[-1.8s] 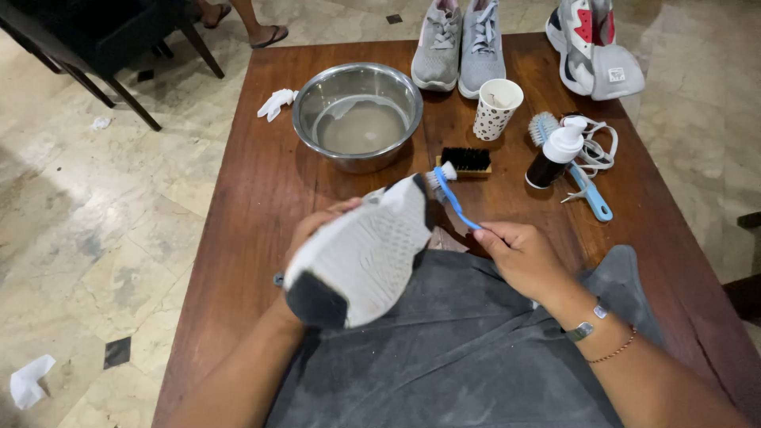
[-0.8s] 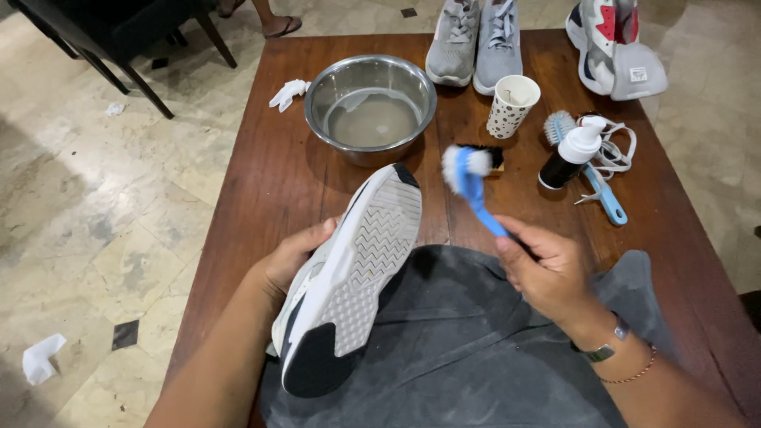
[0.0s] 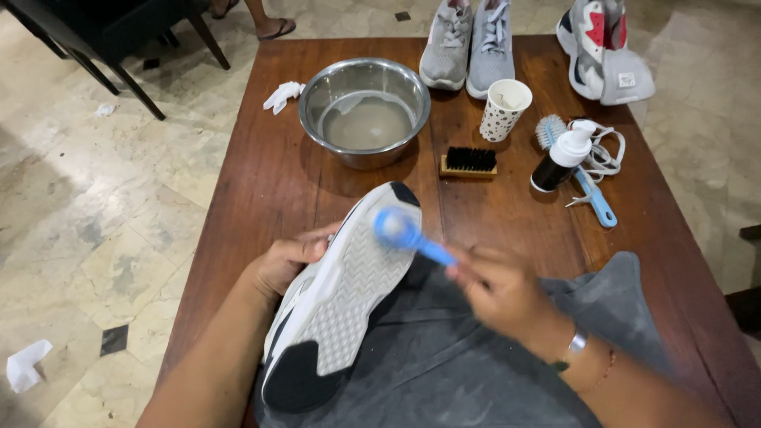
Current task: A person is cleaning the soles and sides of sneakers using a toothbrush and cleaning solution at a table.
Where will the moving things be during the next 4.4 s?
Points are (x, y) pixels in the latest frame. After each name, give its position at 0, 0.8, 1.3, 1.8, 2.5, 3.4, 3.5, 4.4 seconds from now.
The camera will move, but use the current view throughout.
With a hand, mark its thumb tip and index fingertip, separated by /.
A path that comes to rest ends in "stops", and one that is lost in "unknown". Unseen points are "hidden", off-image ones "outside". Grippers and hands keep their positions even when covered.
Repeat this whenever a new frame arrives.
white sneaker with black heel and toe sole patches: (341, 297) (342, 292) (343, 287) (345, 286) (344, 285) (342, 278) (342, 280) (345, 285)
blue double-sided scrub brush with white bristles: (436, 252) (405, 319) (443, 245) (407, 309) (408, 319) (439, 256) (420, 292) (399, 321)
left hand: (322, 251)/(368, 231) (320, 250)/(368, 222) (325, 246)/(362, 210) (318, 246)/(362, 218) (318, 243)/(362, 215) (314, 242)/(348, 205) (315, 242)/(349, 206) (317, 246)/(361, 216)
right hand: (451, 272)/(441, 247) (431, 327)/(408, 306) (454, 263)/(448, 259) (435, 322)/(415, 303) (433, 328)/(413, 307) (458, 272)/(448, 263) (439, 304)/(438, 300) (428, 329)/(407, 309)

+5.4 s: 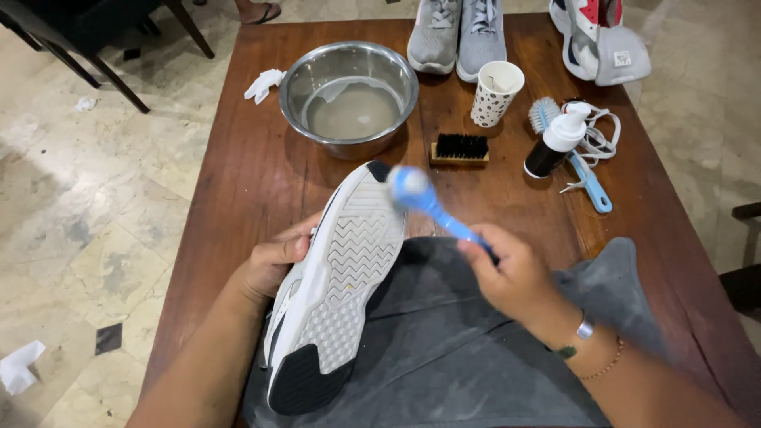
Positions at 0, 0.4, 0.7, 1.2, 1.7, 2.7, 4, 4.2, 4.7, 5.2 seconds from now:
white sneaker with black heel and toe sole patches: (334, 287) (334, 286) (334, 287) (332, 285) (325, 283) (315, 279) (316, 284) stops
blue double-sided scrub brush with white bristles: (449, 222) (448, 246) (440, 243) (610, 103) (432, 230) (403, 272) (438, 220) (382, 319) (408, 268) (430, 230)
left hand: (314, 250)/(353, 209) (311, 248)/(350, 207) (316, 249)/(357, 207) (300, 245)/(356, 211) (302, 237)/(343, 201) (267, 230)/(326, 240) (286, 245)/(323, 232) (282, 232)/(331, 241) (287, 230)/(336, 238) (295, 240)/(333, 218)
right hand: (463, 247)/(460, 237) (454, 268)/(452, 251) (448, 266)/(446, 267) (602, 183)/(564, 208) (464, 255)/(478, 275) (451, 287)/(471, 296) (477, 247)/(492, 272) (428, 329)/(462, 331) (451, 282)/(477, 294) (466, 255)/(494, 278)

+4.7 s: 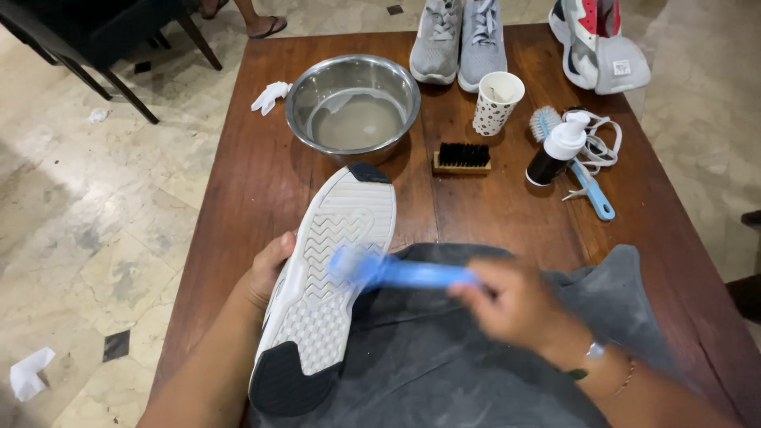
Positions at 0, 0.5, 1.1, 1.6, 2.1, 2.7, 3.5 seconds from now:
blue double-sided scrub brush with white bristles: (411, 275) (433, 238) (377, 357) (398, 292) (427, 255) (380, 330) (454, 221)
left hand: (293, 237)/(341, 245) (300, 247)/(338, 226) (295, 241)/(341, 231) (297, 240)/(342, 228) (304, 239)/(347, 232) (301, 243)/(342, 229) (308, 245)/(342, 217)
right hand: (454, 288)/(479, 300) (468, 261)/(496, 284) (423, 359)/(460, 353) (444, 302)/(478, 311) (464, 274)/(497, 290) (432, 334)/(462, 336) (476, 247)/(498, 261)

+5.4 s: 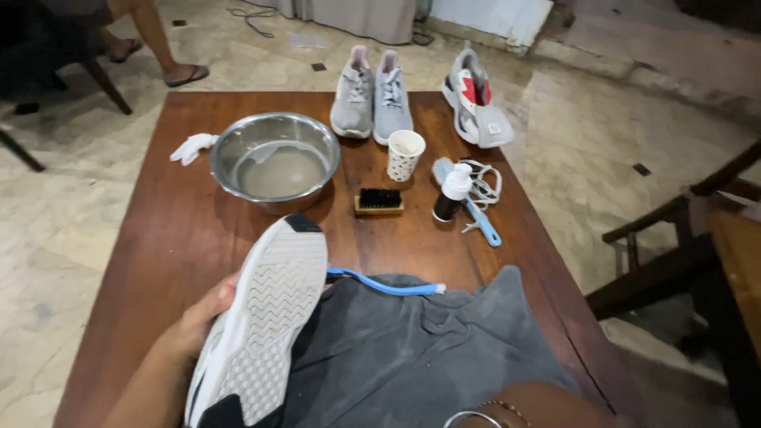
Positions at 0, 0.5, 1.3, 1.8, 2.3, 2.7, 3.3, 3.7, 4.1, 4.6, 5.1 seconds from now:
white sneaker with black heel and toe sole patches: (262, 327) (262, 335) (262, 335) (263, 338) (256, 337) (253, 342) (250, 343) (246, 344) (248, 342) stops
blue double-sided scrub brush with white bristles: (378, 285) (378, 285) (378, 285) (356, 272) (394, 223) (348, 283) (336, 331) (337, 327) (339, 326) (355, 286) (349, 300)
left hand: (229, 292)/(275, 274) (234, 296)/(277, 273) (238, 287)/(274, 258) (244, 290)/(282, 258) (233, 294)/(269, 272) (228, 293)/(271, 286) (221, 292)/(271, 285) (219, 295)/(269, 278) (216, 288)/(269, 280) (217, 288)/(264, 285) (217, 287)/(269, 280)

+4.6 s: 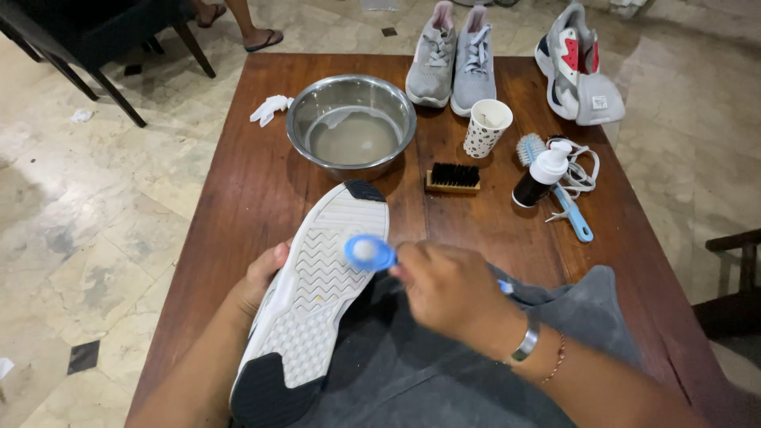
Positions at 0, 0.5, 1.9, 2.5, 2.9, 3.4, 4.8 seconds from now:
white sneaker with black heel and toe sole patches: (310, 303) (310, 302) (318, 306) (323, 310) (324, 310) (325, 308) (321, 304)
blue double-sided scrub brush with white bristles: (422, 266) (414, 280) (413, 283) (396, 317) (389, 336) (399, 301) (419, 260)
left hand: (284, 249)/(328, 252) (285, 247)/(333, 247) (299, 255)/(351, 243) (309, 261)/(352, 246) (310, 260)/(351, 246) (314, 263)/(353, 247) (309, 259)/(353, 228)
right hand: (394, 278)/(401, 283) (392, 287)/(397, 287) (391, 290)/(397, 291) (377, 317)/(385, 316) (371, 336)/(380, 332) (378, 318)/(389, 314) (392, 277)/(403, 273)

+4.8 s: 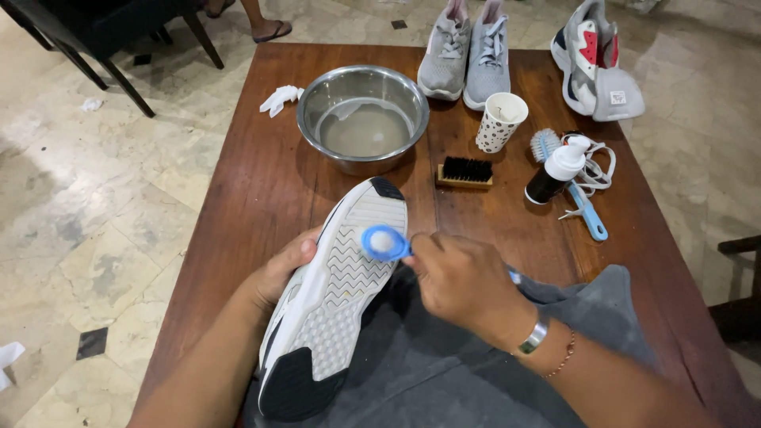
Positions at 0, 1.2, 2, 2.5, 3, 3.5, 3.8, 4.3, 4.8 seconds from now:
blue double-sided scrub brush with white bristles: (432, 257) (397, 344) (426, 278) (405, 322) (403, 338) (417, 296) (437, 251) (422, 280) (414, 299)
left hand: (321, 254)/(365, 224) (308, 247)/(358, 228) (306, 245)/(353, 240) (311, 246)/(346, 218) (308, 252)/(343, 225) (303, 254)/(346, 237) (299, 248)/(346, 249) (300, 249)/(344, 241) (306, 252)/(343, 230)
right hand: (404, 274)/(415, 270) (391, 347)/(392, 338) (399, 286)/(411, 287) (385, 325)/(395, 323) (387, 344)/(385, 333) (392, 308)/(407, 303) (414, 255)/(426, 259) (403, 282)/(412, 288) (391, 309)/(406, 302)

